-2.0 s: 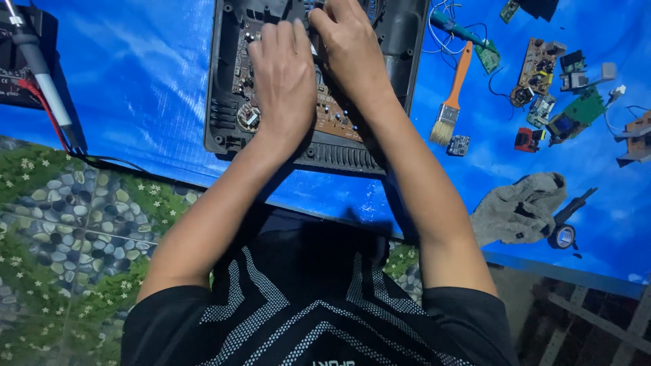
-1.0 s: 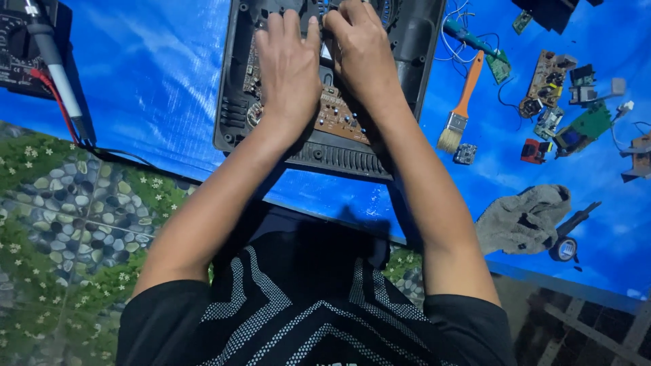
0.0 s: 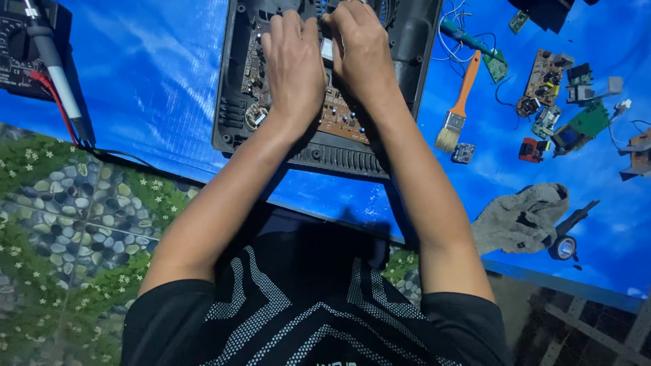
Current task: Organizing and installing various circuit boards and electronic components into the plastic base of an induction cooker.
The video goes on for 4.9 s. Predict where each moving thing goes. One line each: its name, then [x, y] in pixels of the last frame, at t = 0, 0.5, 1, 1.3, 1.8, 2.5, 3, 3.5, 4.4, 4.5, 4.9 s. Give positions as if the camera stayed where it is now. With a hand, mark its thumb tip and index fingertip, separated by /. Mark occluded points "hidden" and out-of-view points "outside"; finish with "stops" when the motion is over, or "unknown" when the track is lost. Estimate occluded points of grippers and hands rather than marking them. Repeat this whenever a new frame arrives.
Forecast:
silver rectangular module with wires: [329, 49] [329, 47] [328, 47] [327, 47] hidden hidden hidden hidden [342, 59] stops
left hand: [311, 35]/[313, 26] [309, 38]/[314, 11] [317, 43]/[322, 4] [220, 44]/outside [120, 100]/[114, 77] [244, 114]/[232, 84] [236, 118]/[210, 76] [219, 117]/[201, 77] [177, 122]/[172, 89] stops
right hand: [333, 32]/[332, 19] [332, 29]/[332, 20] [333, 29]/[331, 15] [334, 28]/[329, 7] [316, 48]/[308, 33] [303, 50]/[301, 45] [293, 38]/[300, 36] [305, 44]/[301, 35] [343, 127]/[335, 84] [344, 126]/[337, 81] [389, 115]/[393, 67]

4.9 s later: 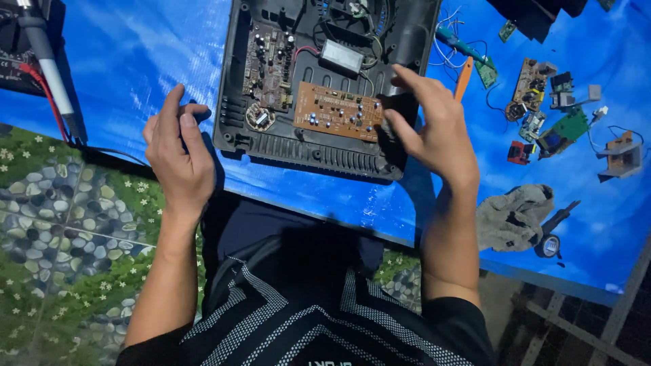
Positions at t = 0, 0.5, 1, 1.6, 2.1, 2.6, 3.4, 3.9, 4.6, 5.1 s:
small green circuit board: [486, 72] [486, 72] [486, 72] [486, 72] [486, 72] [486, 72] [486, 72] [487, 61] [508, 72] [478, 90]
left hand: [184, 118]/[183, 85] [204, 118]/[208, 88] [207, 118]/[213, 90] [208, 117]/[214, 90] [209, 119]/[215, 91] [227, 123]/[233, 101] [219, 125]/[225, 107] stops
right hand: [389, 113]/[395, 67] [368, 143]/[373, 94] [366, 145]/[368, 98] [366, 145]/[366, 100] [365, 147]/[365, 101] [475, 123]/[502, 86] [486, 114]/[491, 108] [481, 73]/[499, 50] [511, 82]/[521, 65] [482, 97]/[492, 78]

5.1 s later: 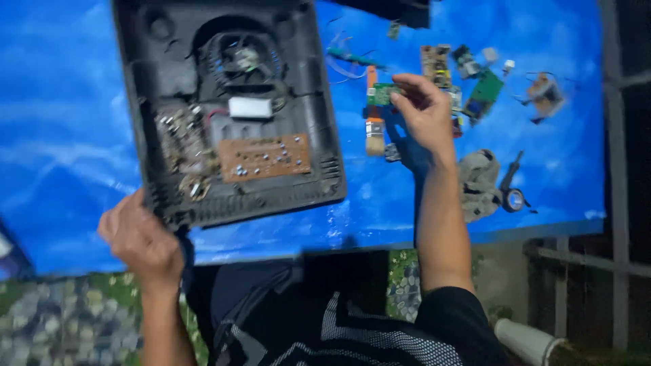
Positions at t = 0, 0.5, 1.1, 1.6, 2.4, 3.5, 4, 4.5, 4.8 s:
small green circuit board: [386, 94] [307, 122] [238, 129] [229, 129] stops
left hand: [146, 211]/[149, 185] [139, 206]/[150, 183] [134, 209]/[150, 185] stops
right hand: [393, 97]/[395, 78] [317, 141]/[316, 106] [247, 138]/[242, 115] [247, 135]/[244, 132] [256, 146]/[244, 135] [247, 147]/[240, 137] [248, 148]/[239, 137] [252, 146]/[245, 134] [252, 147]/[245, 133]

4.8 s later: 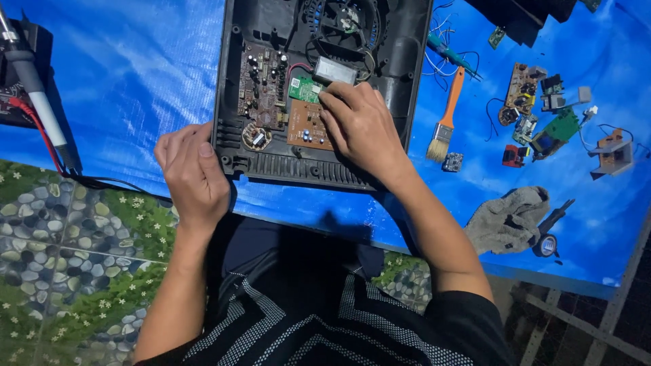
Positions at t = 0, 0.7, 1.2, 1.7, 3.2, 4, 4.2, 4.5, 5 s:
small green circuit board: [305, 88] [307, 91] [307, 91] [307, 91] [303, 94] [329, 99] [330, 98] [327, 95] [324, 92]
right hand: [323, 111]/[319, 95] [351, 89]/[353, 66] [353, 91]/[351, 66] [349, 94]/[349, 73] [317, 116]/[318, 97] [358, 104]/[357, 97] [358, 100]/[360, 95] [347, 87]/[322, 73] [331, 84]/[314, 75]

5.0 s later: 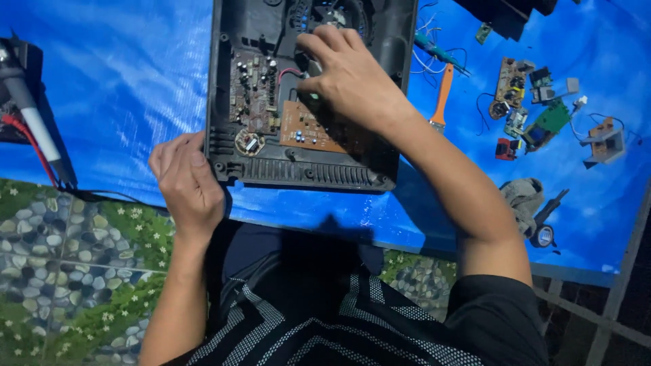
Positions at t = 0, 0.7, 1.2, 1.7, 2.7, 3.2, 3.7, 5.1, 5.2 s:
small green circuit board: [311, 95] [350, 63] [476, 116] [469, 123] stops
board with yellow and blue transformer: [536, 134] [536, 134] [536, 134] [536, 134] [542, 120] [525, 127] [535, 136] [225, 5] [224, 7]
left hand: [200, 151]/[210, 130] [197, 159]/[206, 142] [192, 153]/[199, 142] [189, 155]/[199, 145] [202, 158]/[224, 144] [193, 163]/[215, 170] [195, 169]/[198, 151] [163, 165]/[176, 144] [161, 167]/[175, 145]
right hand: [318, 87]/[301, 79] [371, 55]/[369, 47] [497, 109]/[500, 98] [498, 111]/[511, 93] [537, 134]/[561, 121] [545, 134]/[539, 126] [535, 147]/[537, 123] [185, 2]/[253, 4] outside/[248, 8]

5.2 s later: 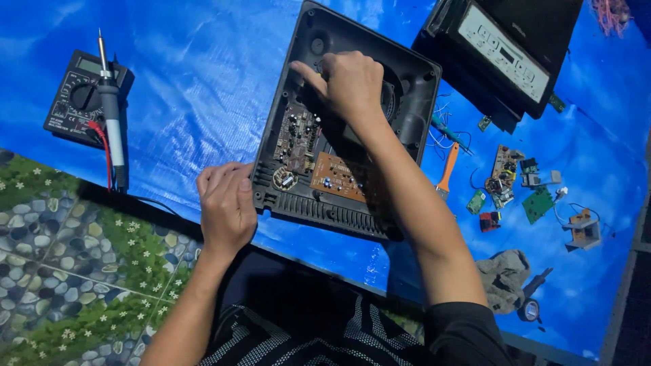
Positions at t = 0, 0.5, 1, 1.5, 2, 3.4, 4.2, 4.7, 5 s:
board with yellow and blue transformer: [318, 75] [315, 80] [310, 86] [315, 84] [318, 86] [379, 77] stops
small circuit board with metal ports: [503, 195] [503, 195] [503, 195] [503, 195] [503, 195] [496, 174] [486, 163] [493, 157] [497, 161]
left hand: [247, 178]/[257, 164] [247, 178]/[257, 164] [248, 177]/[258, 163] [246, 177]/[258, 162] [248, 176]/[258, 163] [241, 174]/[247, 162] [234, 146]/[238, 140] [222, 147]/[229, 127] [226, 153]/[233, 132]
right hand: [294, 64]/[334, 79] [318, 82]/[317, 63] [315, 87]/[311, 70] [315, 83]/[315, 69] [320, 84]/[315, 69] [494, 175]/[516, 162] [495, 168]/[505, 164] [502, 165]/[515, 160] [503, 163]/[517, 161]

